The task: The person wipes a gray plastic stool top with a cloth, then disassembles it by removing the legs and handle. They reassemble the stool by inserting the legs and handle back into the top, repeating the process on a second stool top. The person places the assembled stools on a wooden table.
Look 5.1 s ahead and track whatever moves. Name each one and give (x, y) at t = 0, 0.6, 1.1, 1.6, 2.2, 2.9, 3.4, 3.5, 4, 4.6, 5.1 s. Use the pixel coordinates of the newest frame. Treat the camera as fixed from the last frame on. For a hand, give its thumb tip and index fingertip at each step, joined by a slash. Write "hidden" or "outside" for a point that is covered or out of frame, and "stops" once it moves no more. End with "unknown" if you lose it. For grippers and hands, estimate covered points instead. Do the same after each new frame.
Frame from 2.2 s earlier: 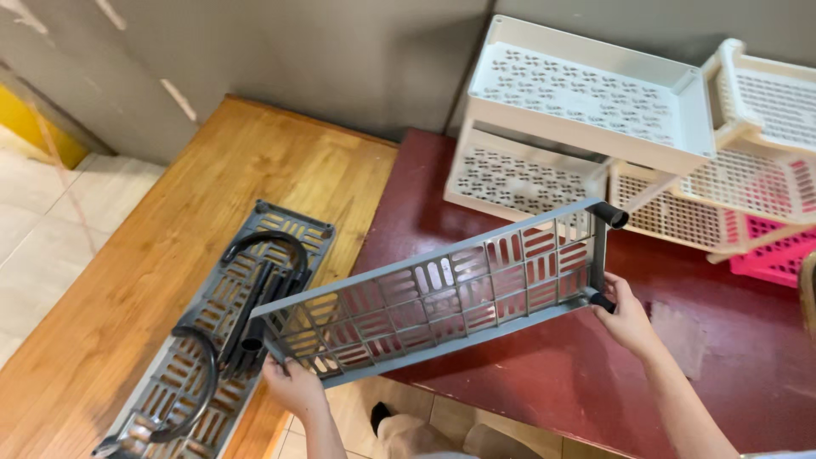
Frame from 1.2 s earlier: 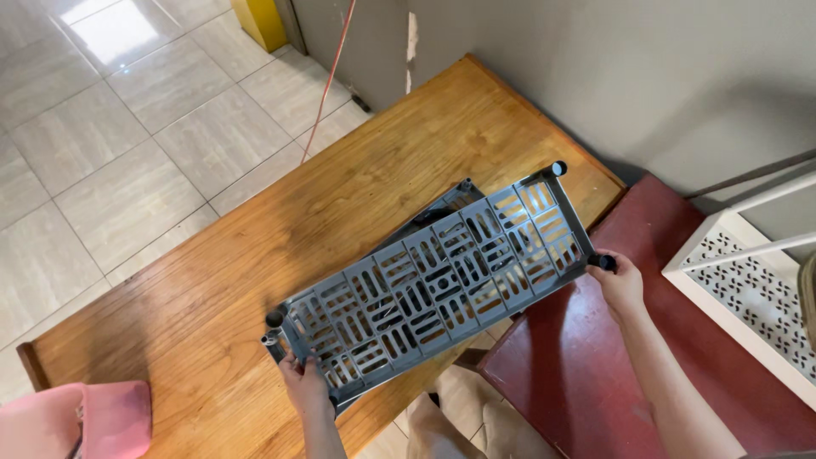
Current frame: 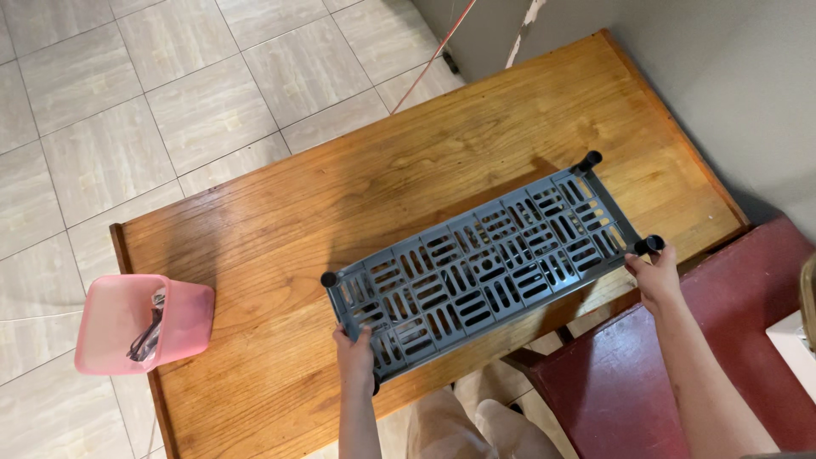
gray slotted stool top with black legs: (482, 268) (476, 272) (482, 272) (489, 272) (492, 274) (543, 315) (636, 415) (658, 444) outside outside outside
left hand: (366, 325)/(352, 321) (362, 328)/(342, 329) (366, 320)/(339, 322) (360, 341)/(349, 318) (367, 326)/(356, 305) (388, 283)/(389, 265) (488, 327)/(492, 296) (511, 345)/(517, 315) (613, 385)/(627, 346) outside outside
right hand: (626, 253)/(648, 235) (624, 250)/(643, 232) (627, 258)/(631, 239) (638, 264)/(646, 243) (645, 274)/(657, 256) (731, 430)/(752, 422) outside outside outside outside outside

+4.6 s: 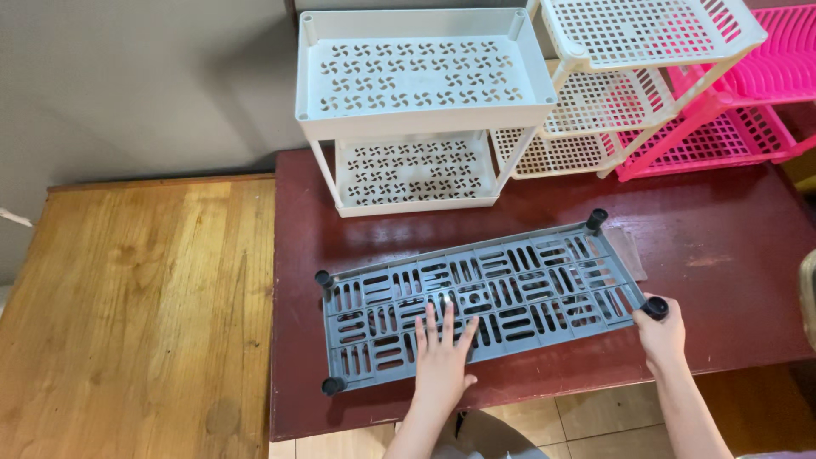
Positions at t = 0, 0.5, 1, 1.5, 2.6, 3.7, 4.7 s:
gray slotted stool top with black legs: (474, 302) (475, 295) (475, 296) (469, 299) (457, 295) (497, 306) (701, 311)
left hand: (472, 376)/(472, 315) (460, 346)/(486, 320) (463, 346)/(487, 321) (479, 358)/(480, 341) (349, 316)/(300, 301) (364, 319)/(355, 320) (514, 293)/(505, 268)
right hand: (635, 310)/(646, 297) (570, 332)/(585, 306) (604, 325)/(603, 307) (618, 311)/(621, 294) (599, 299)/(616, 269) (637, 304)/(650, 298) outside

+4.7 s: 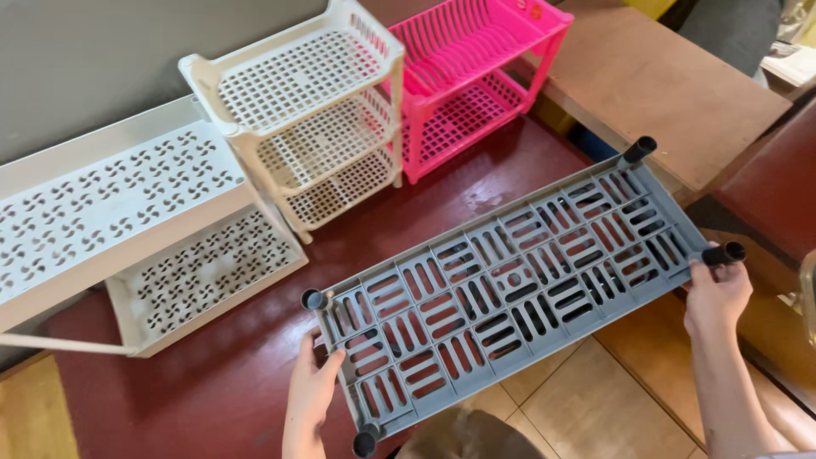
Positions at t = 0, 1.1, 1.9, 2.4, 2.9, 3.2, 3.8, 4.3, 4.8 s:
gray slotted stool top with black legs: (510, 286) (811, 214) outside outside outside outside outside outside outside
left hand: (341, 350)/(330, 327) (636, 253)/(609, 234) outside outside outside outside outside outside outside
right hand: (695, 259)/(707, 245) outside outside outside outside outside outside outside outside

